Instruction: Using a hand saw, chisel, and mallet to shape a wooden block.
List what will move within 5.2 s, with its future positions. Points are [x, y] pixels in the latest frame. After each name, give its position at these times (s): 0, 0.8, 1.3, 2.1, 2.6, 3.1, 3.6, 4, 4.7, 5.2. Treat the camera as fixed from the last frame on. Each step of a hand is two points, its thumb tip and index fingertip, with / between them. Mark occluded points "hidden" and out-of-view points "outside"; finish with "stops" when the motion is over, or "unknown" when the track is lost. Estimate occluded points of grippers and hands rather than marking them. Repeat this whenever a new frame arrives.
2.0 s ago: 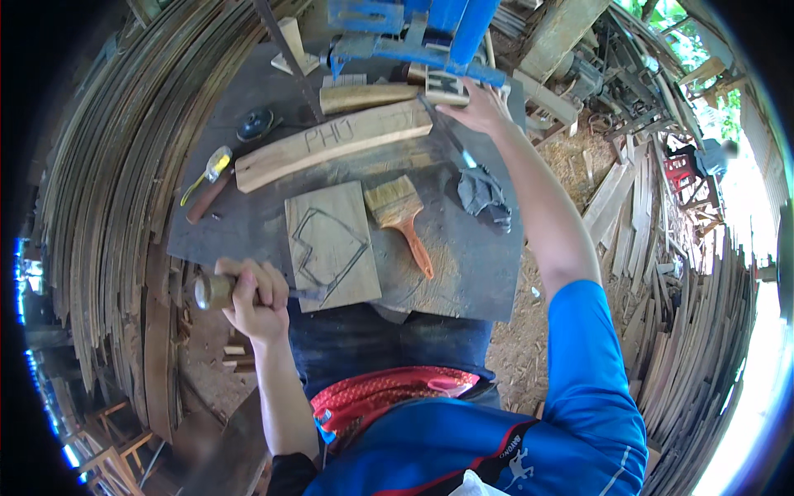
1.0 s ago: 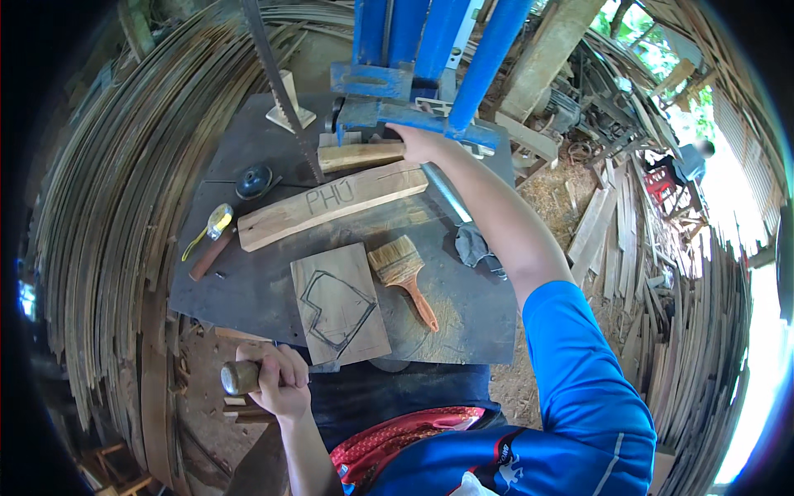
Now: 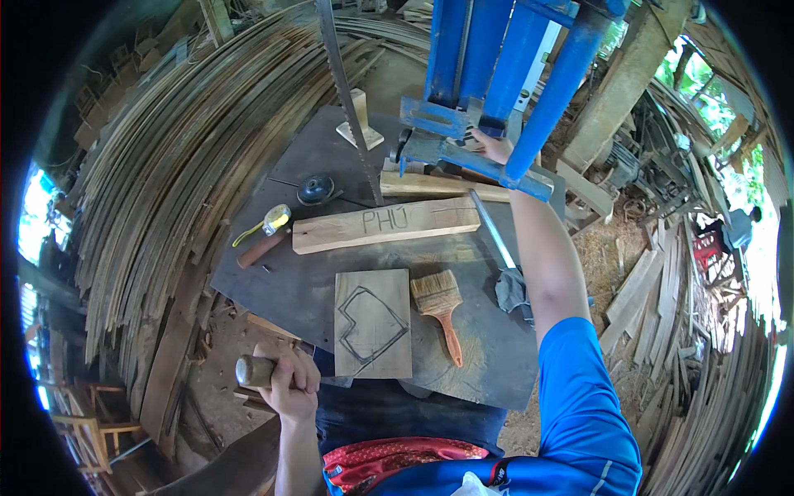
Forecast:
wooden-handled chisel: [273, 373] [276, 365] [320, 337] [356, 304] [370, 308] [375, 298] [384, 311] [373, 315] [373, 305] [319, 308]
long wooden club mallet: [440, 186] [450, 194] [511, 269] [472, 329] [444, 354] [519, 455] [340, 459] [380, 421] [441, 414] [467, 387]
carved wooden lattice panel: [457, 134] [423, 162] stops
left hand: [285, 353]/[285, 353] [290, 349]/[290, 347] [352, 341]/[346, 344] [388, 316]/[379, 319] [398, 316]/[385, 322] [407, 313]/[401, 314] [412, 319]/[402, 324] [398, 309]/[396, 306] [398, 316]/[392, 309] [338, 314]/[327, 289]
right hand: [487, 125]/[485, 129] [518, 190]/[517, 171] [580, 285]/[587, 271] [507, 393]/[516, 381] [516, 414]/[520, 376] [524, 443]/[561, 382] [475, 412]/[505, 378] [461, 423]/[496, 391] [473, 418]/[504, 395] [478, 409]/[485, 406]

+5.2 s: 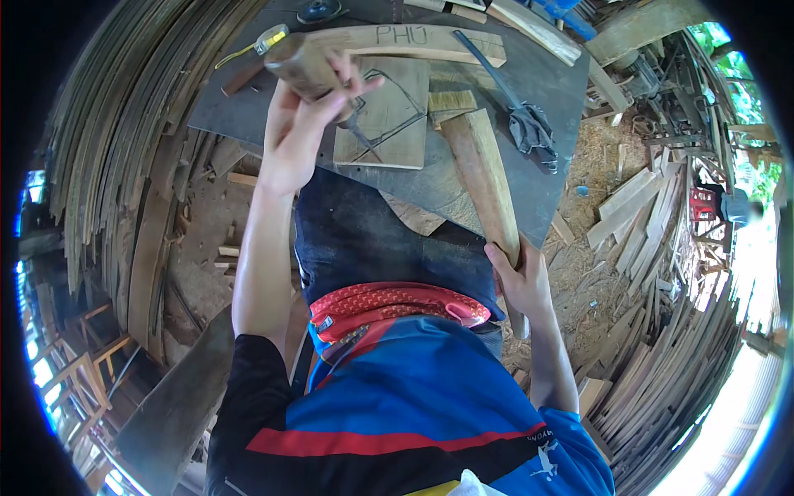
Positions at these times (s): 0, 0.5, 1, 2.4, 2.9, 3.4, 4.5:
wooden-handled chisel: [323, 89] [341, 74] [359, 88] [376, 111] [382, 99] [352, 130] [260, 176]
long wooden club mallet: [491, 198] [497, 195] [495, 181] [448, 109] [519, 93] [430, 187] [427, 179]
wooden board with heart outline: [382, 112] [382, 112] [382, 112] [382, 112] [382, 112] [382, 112] [347, 120]
left hand: [346, 96]/[336, 67] [384, 65]/[366, 64] [408, 86]/[385, 63] [423, 107]/[412, 97] [418, 106]/[406, 107] [389, 124]/[376, 127] [286, 171]/[289, 177]
right hand: [487, 246]/[491, 247] [489, 240]/[494, 242] [491, 230]/[496, 229] [498, 194]/[536, 154] [508, 208]/[532, 190] [432, 224]/[445, 230] [432, 219]/[454, 218]

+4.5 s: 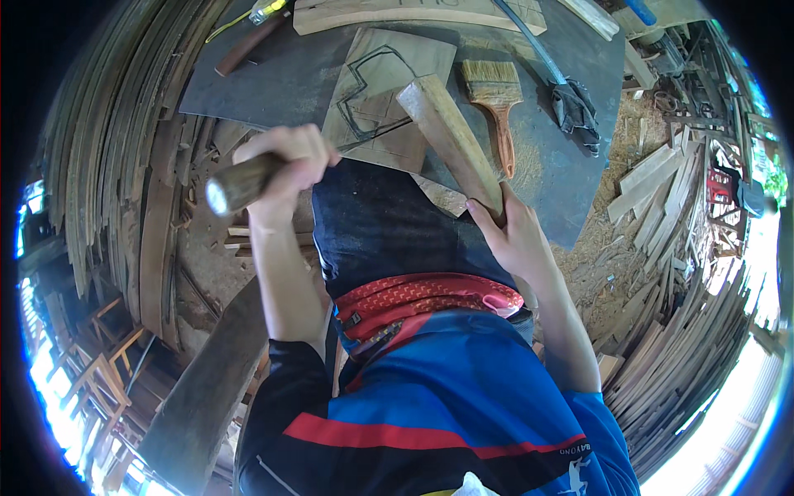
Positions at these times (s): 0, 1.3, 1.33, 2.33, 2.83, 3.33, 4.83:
wooden-handled chisel: [273, 170] [302, 90] [304, 89] [240, 129] [257, 128] [280, 104] [349, 95]
long wooden club mallet: [465, 159] [472, 138] [471, 138] [471, 137] [469, 135] [472, 137] [444, 111]
wooden board with heart outline: [387, 97] [386, 109] [386, 109] [386, 109] [384, 108] [386, 110] [410, 119]
left hand: [307, 163]/[310, 167] [342, 79]/[312, 107] [354, 74]/[319, 104] [273, 106]/[260, 138] [305, 109]/[285, 140] [289, 112]/[280, 130] [399, 93]/[383, 104]
right hand: [473, 204]/[493, 202] [474, 181]/[497, 175] [474, 180]/[497, 175] [476, 181]/[499, 175] [475, 180]/[499, 175] [476, 182]/[499, 178] [513, 213]/[569, 177]

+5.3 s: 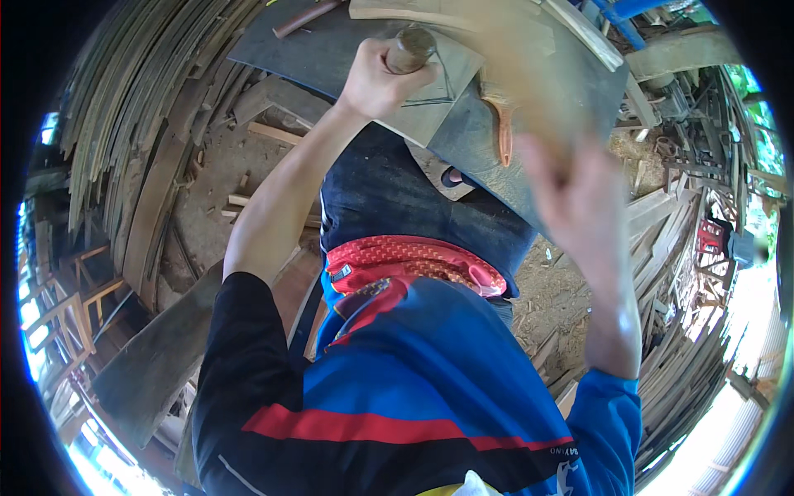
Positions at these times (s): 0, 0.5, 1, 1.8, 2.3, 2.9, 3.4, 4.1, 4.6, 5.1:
wooden-handled chisel: [409, 52] [408, 56] [401, 64] [374, 85] [360, 86] [245, 102] [271, 99] [291, 127] [337, 138] [364, 140]
long wooden club mallet: [533, 74] [607, 94] [519, 101] [451, 129] [447, 125] [458, 124] [461, 121] [473, 143] [528, 127] [503, 124]
wooden board with heart outline: [432, 87] [432, 87] [432, 87] [421, 112] [417, 111] [417, 102] [416, 105] [421, 100] [441, 83] [447, 86]
left hand: [437, 73]/[420, 77] [437, 77]/[416, 83] [429, 82]/[408, 88] [420, 107]/[396, 104] [407, 106]/[383, 104] [206, 92]/[215, 105] [281, 101]/[283, 106] [290, 138]/[293, 139] [351, 135]/[356, 145] [408, 117]/[399, 123]
right hand: [547, 132]/[570, 133] [551, 135]/[578, 130] [512, 152]/[535, 146] [445, 149]/[465, 162] [444, 150]/[465, 162] [455, 152]/[469, 154] [457, 150]/[468, 158] [471, 179]/[481, 185] [526, 160]/[548, 166] [506, 163]/[525, 175]

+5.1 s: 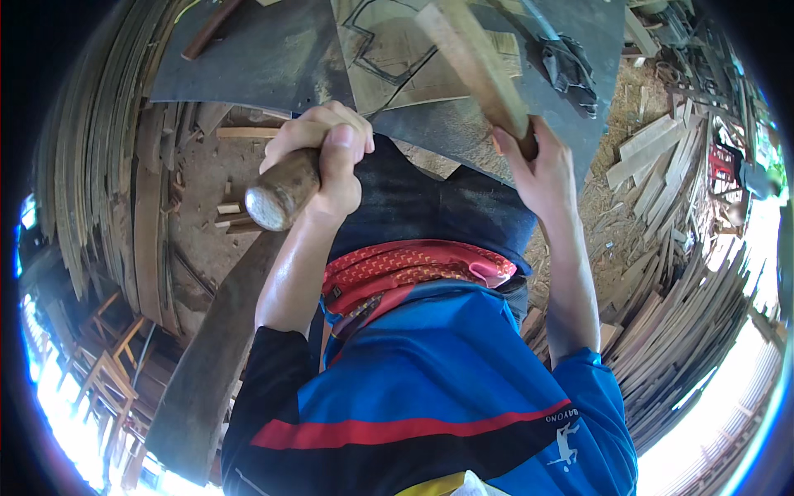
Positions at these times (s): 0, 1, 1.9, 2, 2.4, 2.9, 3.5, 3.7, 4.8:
wooden-handled chisel: [298, 177] [378, 69] [346, 75] [342, 76] [327, 79] [340, 85] [353, 91] [358, 93] [286, 165]
long wooden club mallet: [488, 81] [524, 107] [469, 149] [523, 92] [526, 161] [541, 167] [482, 153] [572, 99] [467, 65]
wooden board with heart outline: [403, 50] [422, 25] [422, 25] [422, 25] [422, 25] [422, 25] [422, 25] [422, 25] [426, 56]
left hand: [347, 126]/[337, 137] [409, 61]/[400, 69] [388, 58]/[368, 37] [398, 52]/[370, 30] [394, 50]/[368, 19] [384, 67]/[346, 18] [380, 66]/[359, 29] [404, 83]/[397, 89] [302, 224]/[283, 216]
right hand: [498, 132]/[524, 139] [535, 268]/[609, 221] [484, 216]/[553, 175] [502, 222]/[573, 171] [507, 218]/[567, 166] [513, 248]/[583, 182] [489, 225]/[543, 175] [559, 204]/[572, 176] [469, 97]/[494, 108]

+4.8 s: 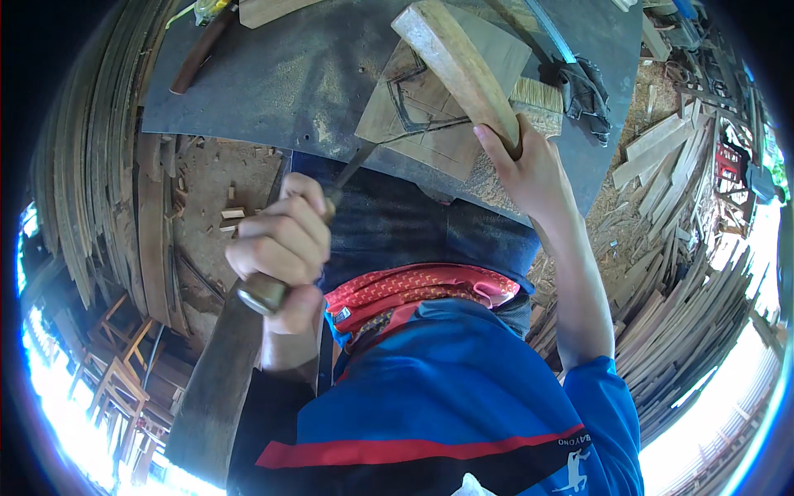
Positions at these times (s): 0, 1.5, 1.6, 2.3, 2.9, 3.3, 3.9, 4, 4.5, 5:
wooden-handled chisel: [301, 232] [334, 111] [327, 116] [325, 188] [303, 119] [355, 93] [381, 94] hidden hidden hidden
long wooden club mallet: [478, 89] [486, 90] [485, 87] [486, 87] [523, 76] [629, 33] [360, 155] [404, 180] [397, 184] [414, 173]
wooden board with heart outline: [438, 93] [443, 103] [445, 103] [448, 110] [446, 148] stops
left hand: [325, 293]/[304, 280] [234, 38]/[249, 59] [217, 65]/[236, 77] [400, 141]/[385, 172] [389, 84]/[369, 119] [408, 91]/[405, 89] [431, 96]/[431, 79] [397, 87]/[395, 95] [399, 105]/[393, 88] [429, 109]/[420, 89]
right hand: [479, 129]/[504, 134] [476, 118]/[492, 109] [477, 118]/[493, 111] [476, 118]/[496, 112] [521, 130]/[543, 126] [545, 270]/[628, 197] [538, 330]/[676, 203] [509, 279]/[603, 216] [490, 271]/[581, 205] [495, 269]/[586, 205]

